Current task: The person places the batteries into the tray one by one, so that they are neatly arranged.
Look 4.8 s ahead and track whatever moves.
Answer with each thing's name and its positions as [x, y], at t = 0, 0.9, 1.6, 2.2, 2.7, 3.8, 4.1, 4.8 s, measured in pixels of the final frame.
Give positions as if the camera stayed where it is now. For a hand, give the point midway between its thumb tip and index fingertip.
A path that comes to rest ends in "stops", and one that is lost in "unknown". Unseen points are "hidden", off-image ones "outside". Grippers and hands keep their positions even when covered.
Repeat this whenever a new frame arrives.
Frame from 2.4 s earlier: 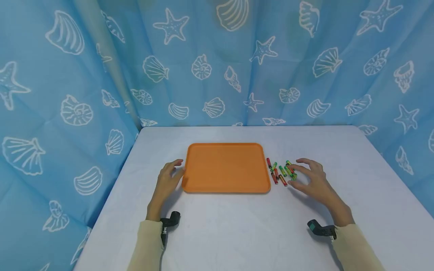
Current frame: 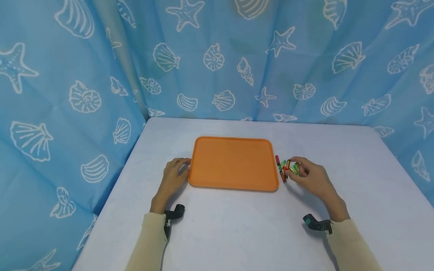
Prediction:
red and black battery: [288, 165] [272, 161] [261, 160] [251, 159] [242, 160] [225, 162] [221, 163] [213, 165]
right hand: [288, 166] [273, 162] [264, 161] [254, 160] [244, 161] [228, 163] [223, 164] [215, 165]

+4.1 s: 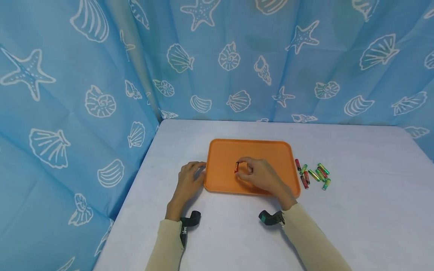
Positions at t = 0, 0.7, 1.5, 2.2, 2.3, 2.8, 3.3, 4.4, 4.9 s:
red and black battery: [237, 167] [228, 169] [216, 166] [209, 164] stops
right hand: [240, 168] [231, 169] [219, 165] [214, 163] [215, 163] [214, 164] [215, 164] [215, 164] [223, 164]

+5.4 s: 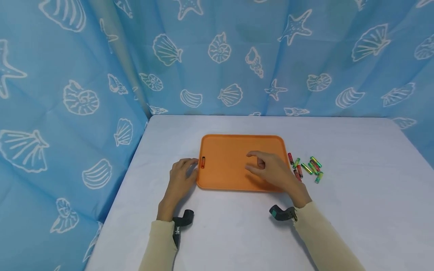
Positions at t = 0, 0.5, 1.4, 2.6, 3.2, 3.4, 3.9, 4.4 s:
red and black battery: [297, 175] [297, 175] [297, 175] [297, 174] [270, 165] [260, 167] [244, 165] [228, 163]
right hand: [249, 162] [280, 165] [298, 174] [297, 175] [272, 167] [262, 168] [246, 166] [231, 165]

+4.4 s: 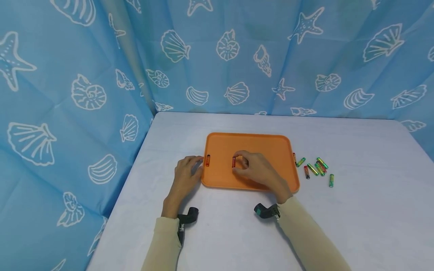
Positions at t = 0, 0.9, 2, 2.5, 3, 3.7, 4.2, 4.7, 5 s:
red and black battery: [233, 162] [218, 160] [212, 160] stops
right hand: [236, 164] [221, 162] [216, 160] [221, 158] [245, 161] [284, 163] [303, 168] [307, 172] [308, 172]

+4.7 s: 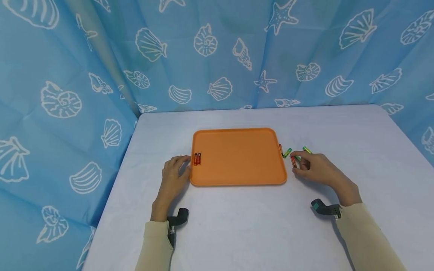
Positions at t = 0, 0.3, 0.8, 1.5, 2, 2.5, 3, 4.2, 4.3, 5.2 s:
red and black battery: [294, 162] [293, 162] [292, 160] [265, 156] [252, 158] [244, 158] [237, 158] [212, 162] [210, 161] [204, 160]
right hand: [293, 163] [294, 163] [292, 161] [266, 158] [253, 159] [246, 158] [239, 158] [214, 162] [213, 161] [207, 160]

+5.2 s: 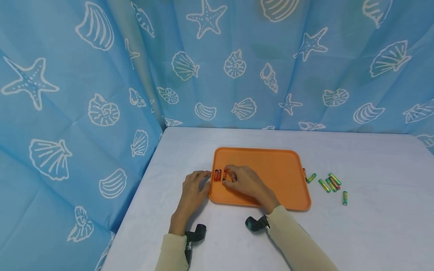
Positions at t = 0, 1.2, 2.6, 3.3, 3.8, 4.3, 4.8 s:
right hand: [227, 175] [227, 175] [228, 175] [248, 172] [280, 169] [303, 169] [307, 171]

